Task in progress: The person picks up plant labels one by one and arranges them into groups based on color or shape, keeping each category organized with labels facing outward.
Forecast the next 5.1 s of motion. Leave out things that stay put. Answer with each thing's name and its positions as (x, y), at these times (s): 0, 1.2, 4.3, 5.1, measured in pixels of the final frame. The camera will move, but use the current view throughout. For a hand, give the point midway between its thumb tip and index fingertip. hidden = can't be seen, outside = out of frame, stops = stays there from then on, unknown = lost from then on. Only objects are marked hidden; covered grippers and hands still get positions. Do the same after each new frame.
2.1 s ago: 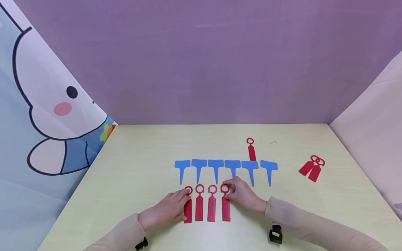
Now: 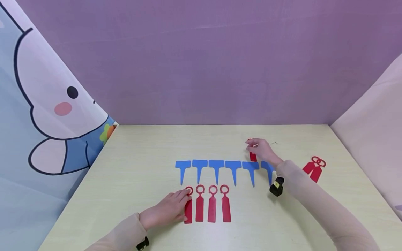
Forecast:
right hand: (246, 146) (251, 143) (252, 140) (255, 137)

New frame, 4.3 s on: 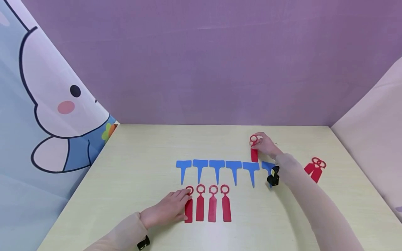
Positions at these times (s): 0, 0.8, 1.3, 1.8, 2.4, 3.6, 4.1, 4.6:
red ring-top plant label: (254, 151) (256, 148) (250, 153) (247, 160) (245, 168) (243, 189) (239, 196) (238, 201)
right hand: (253, 140) (256, 137) (249, 142) (246, 147) (243, 154) (241, 172) (238, 180) (236, 184)

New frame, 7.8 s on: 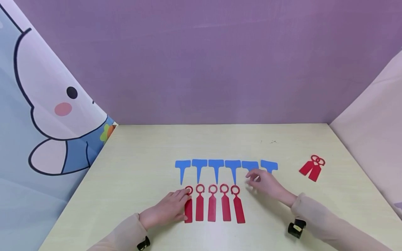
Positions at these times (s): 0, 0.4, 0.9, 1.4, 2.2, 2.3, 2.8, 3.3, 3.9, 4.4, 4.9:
right hand: (246, 181) (257, 172) (273, 162) (289, 158) (305, 159) (305, 160) (307, 163) (308, 164) (306, 163) stops

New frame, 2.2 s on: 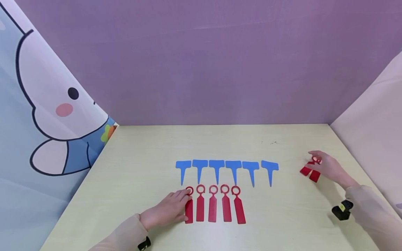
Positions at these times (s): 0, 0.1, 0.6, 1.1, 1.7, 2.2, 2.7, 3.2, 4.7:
red ring-top plant label: (309, 167) (309, 167) (309, 167) (309, 166) (309, 166) (309, 165) (310, 166) (312, 165) (293, 169)
right hand: (306, 159) (306, 160) (308, 163) (309, 164) (307, 163) (308, 163) (309, 161) (314, 157) (295, 155)

